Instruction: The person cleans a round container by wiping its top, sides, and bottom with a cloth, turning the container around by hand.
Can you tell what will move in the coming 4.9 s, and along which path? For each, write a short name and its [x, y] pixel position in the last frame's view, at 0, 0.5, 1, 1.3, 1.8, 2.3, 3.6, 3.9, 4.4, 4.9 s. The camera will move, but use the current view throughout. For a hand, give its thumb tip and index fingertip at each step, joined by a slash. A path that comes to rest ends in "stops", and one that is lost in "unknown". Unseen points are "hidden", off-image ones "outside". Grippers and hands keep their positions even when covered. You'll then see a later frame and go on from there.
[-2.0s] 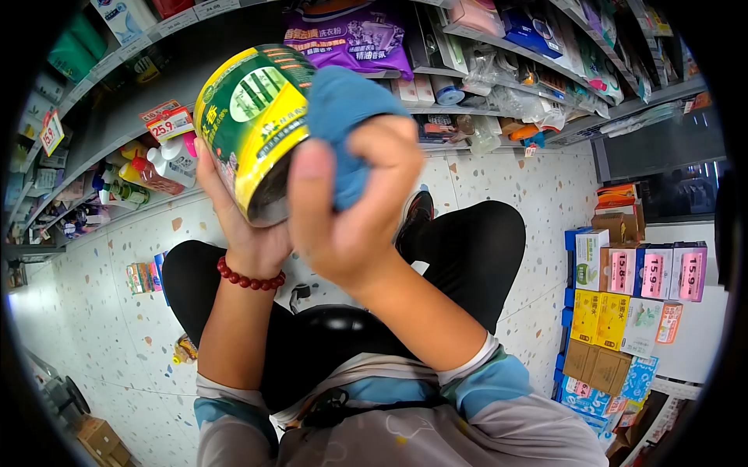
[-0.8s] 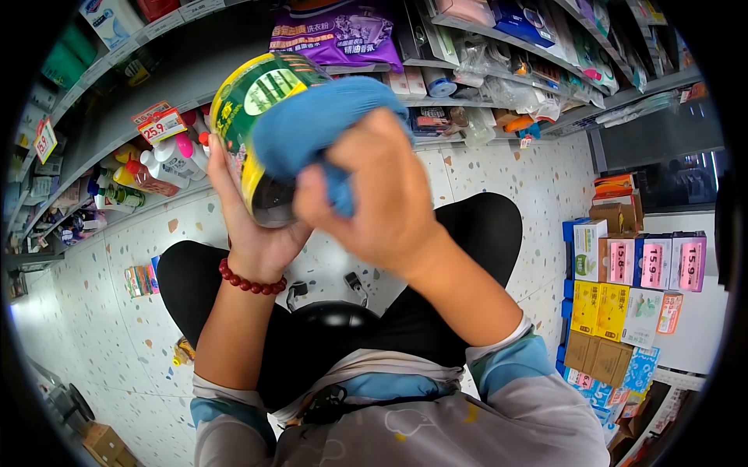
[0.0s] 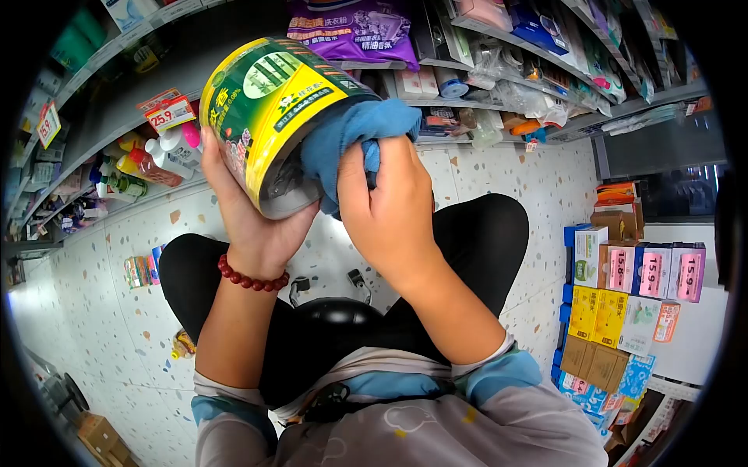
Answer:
green and yellow mosquito coil tub: [280, 124] [293, 129] [366, 216] [383, 235] [402, 230] [382, 224] [354, 216] [312, 192] [327, 163] [319, 177]
blue cleaning cloth: [351, 138] [328, 265] [322, 297] [319, 313] [315, 335] hidden hidden [415, 258] [407, 218] [383, 232]
left hand: [200, 129]/[279, 89] [195, 159]/[237, 109] [264, 197]/[285, 147] [347, 317]/[292, 136] [362, 315]/[309, 138] [352, 304]/[292, 134] [301, 314]/[271, 169] [299, 300]/[250, 147] [281, 151]/[283, 135] [268, 141]/[289, 141]
right hand: [339, 152]/[357, 130] [340, 171]/[303, 195] [382, 204]/[347, 198] [422, 218]/[386, 213] [396, 226]/[357, 226] [410, 202]/[370, 202] [360, 212]/[322, 224] [432, 108]/[351, 138] [378, 143]/[352, 158] [357, 151]/[340, 186]

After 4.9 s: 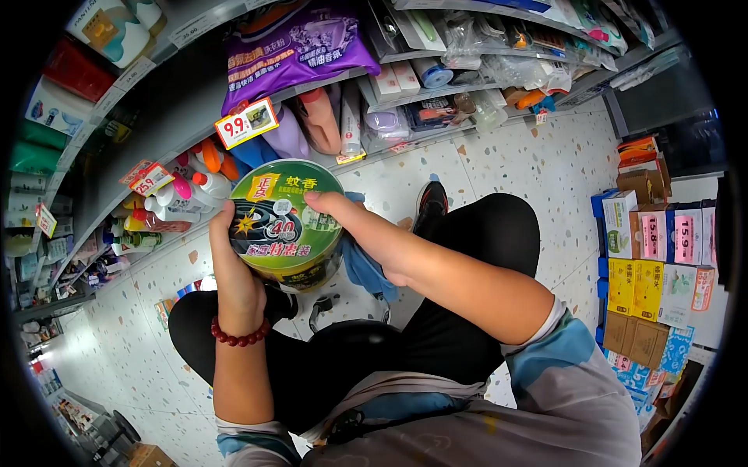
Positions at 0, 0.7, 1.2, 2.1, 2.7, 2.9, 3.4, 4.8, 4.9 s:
green and yellow mosquito coil tub: [286, 224] [283, 228] [286, 228] [287, 228] [287, 227] [281, 225] [275, 242] [289, 167] [273, 187]
blue cleaning cloth: [367, 266] [363, 270] [365, 271] [365, 271] [365, 271] [362, 265] [352, 267] [347, 260] [351, 258]
left hand: [223, 205]/[249, 195] [218, 207]/[246, 197] [220, 207]/[248, 197] [220, 206]/[248, 198] [218, 210]/[245, 199] [195, 224]/[233, 192] [172, 256]/[219, 194] [187, 206]/[264, 156] [175, 207]/[231, 159]
right hand: [312, 194]/[321, 219] [309, 201]/[309, 218] [312, 201]/[310, 220] [311, 201]/[308, 220] [312, 202]/[307, 218] [310, 203]/[323, 223] [298, 232]/[303, 196] [379, 124]/[294, 173] [366, 131]/[300, 179]

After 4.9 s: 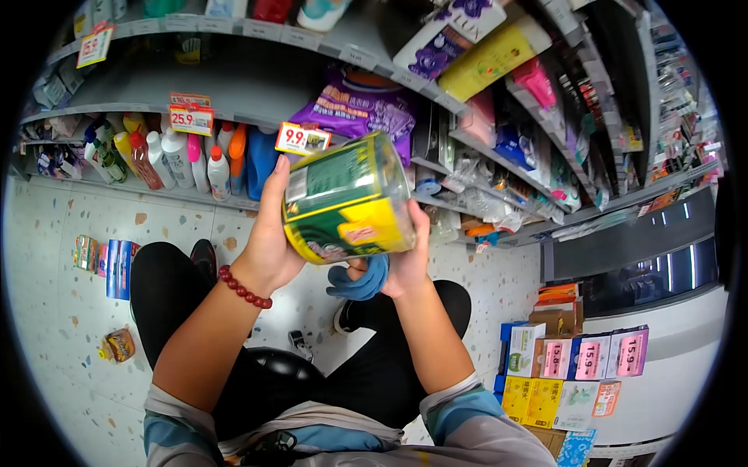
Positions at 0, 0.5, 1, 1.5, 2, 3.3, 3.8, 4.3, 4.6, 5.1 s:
green and yellow mosquito coil tub: [347, 198] [302, 193] [244, 215] [204, 209] [193, 200] [174, 194] [174, 197] [188, 188] [196, 204] [254, 232]
blue cleaning cloth: [360, 278] [382, 292] [332, 152] [218, 137] [207, 126] [180, 139] [166, 144] [174, 122] [178, 131] [209, 145]
left hand: [279, 158]/[337, 162] [212, 176]/[296, 151] [158, 173]/[221, 152] [167, 179]/[219, 154] [155, 181]/[203, 156] [127, 199]/[169, 161] [104, 198]/[156, 145] [96, 197]/[157, 140] [98, 186]/[174, 139] [135, 170]/[232, 132]
right hand: [416, 199]/[350, 206] [373, 176]/[360, 176] [373, 107]/[333, 101] [204, 198]/[213, 182] [204, 182]/[207, 168] [191, 208]/[189, 189] [224, 221]/[226, 194] [242, 163]/[265, 154] [273, 132]/[288, 134] [276, 123]/[290, 122]

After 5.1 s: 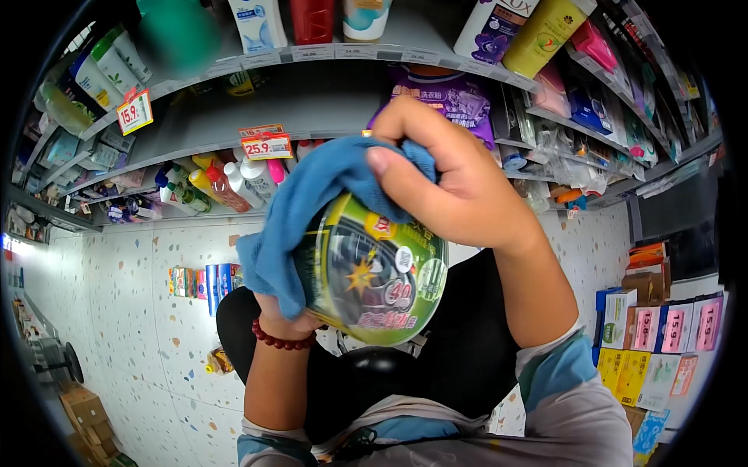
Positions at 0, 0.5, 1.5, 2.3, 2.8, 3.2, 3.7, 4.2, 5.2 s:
green and yellow mosquito coil tub: [368, 263] [338, 217] [310, 222] [310, 222] [306, 220] [329, 239] [329, 220] [324, 232] [318, 217]
blue cleaning cloth: [310, 201] [300, 225] [346, 190] [363, 210] [366, 185] [424, 187] [383, 187] [363, 182] [379, 150]
left hand: [236, 231]/[323, 171] [252, 236]/[308, 195] [227, 237]/[275, 196] [216, 242]/[263, 198] [222, 243]/[266, 194] [246, 241]/[291, 206] [248, 235]/[299, 201] [277, 228]/[313, 190] [224, 233]/[306, 188]
right hand: [372, 168]/[383, 160] [330, 303]/[329, 289] [334, 272]/[349, 262] [336, 306]/[344, 283] [372, 208]/[382, 190] [342, 247]/[357, 230] [362, 244]/[370, 225] [354, 257]/[361, 244] [413, 157]/[414, 168]

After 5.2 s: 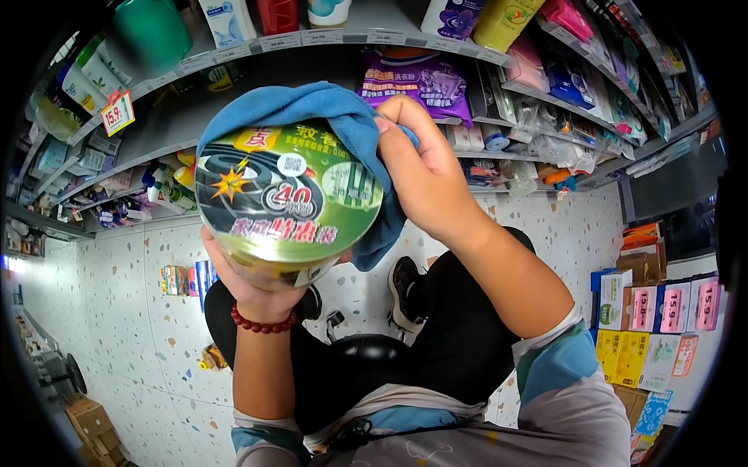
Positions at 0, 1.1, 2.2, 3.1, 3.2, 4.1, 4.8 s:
green and yellow mosquito coil tub: [289, 196] [310, 228] [329, 220] [324, 206] [316, 198] [318, 244] [316, 229]
blue cleaning cloth: [339, 123] [348, 160] [296, 188] [305, 202] [301, 199] [345, 239] [310, 191]
left hand: [198, 216]/[278, 170] [267, 207]/[308, 184] [267, 215]/[301, 188] [256, 210]/[290, 176] [245, 208]/[273, 176] [268, 220]/[323, 201] [241, 220]/[287, 180]
right hand: [372, 127]/[375, 138] [336, 238]/[332, 221] [377, 135]/[381, 145] [342, 259]/[345, 243] [350, 248]/[356, 231] [357, 191]/[365, 180] [340, 236]/[359, 220]

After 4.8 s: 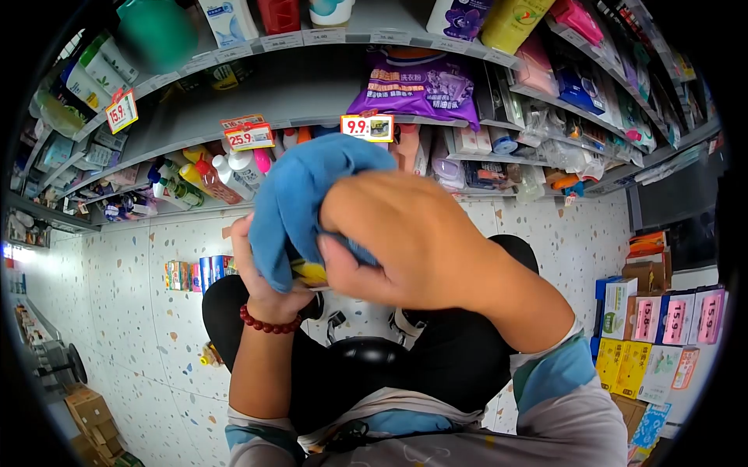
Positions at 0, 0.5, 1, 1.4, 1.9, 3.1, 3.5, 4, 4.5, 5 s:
green and yellow mosquito coil tub: [313, 233] [317, 217] [316, 195] [336, 196] [397, 163] [368, 182] [369, 185] stops
blue cleaning cloth: [302, 198] [359, 191] [431, 227] [406, 314] [454, 214] [425, 217] [427, 221] stops
left hand: [238, 222]/[284, 183] [244, 215]/[296, 178] [222, 216]/[281, 174] [236, 209]/[293, 170] [314, 143]/[356, 127] [314, 164]/[342, 155] [318, 172]/[345, 162] unknown
right hand: [332, 245]/[351, 229] [328, 274]/[339, 260] [407, 139]/[368, 166] [431, 136]/[362, 161] [442, 134]/[405, 138] [406, 141]/[393, 166] [407, 147]/[396, 172] [405, 150]/[398, 177] stops

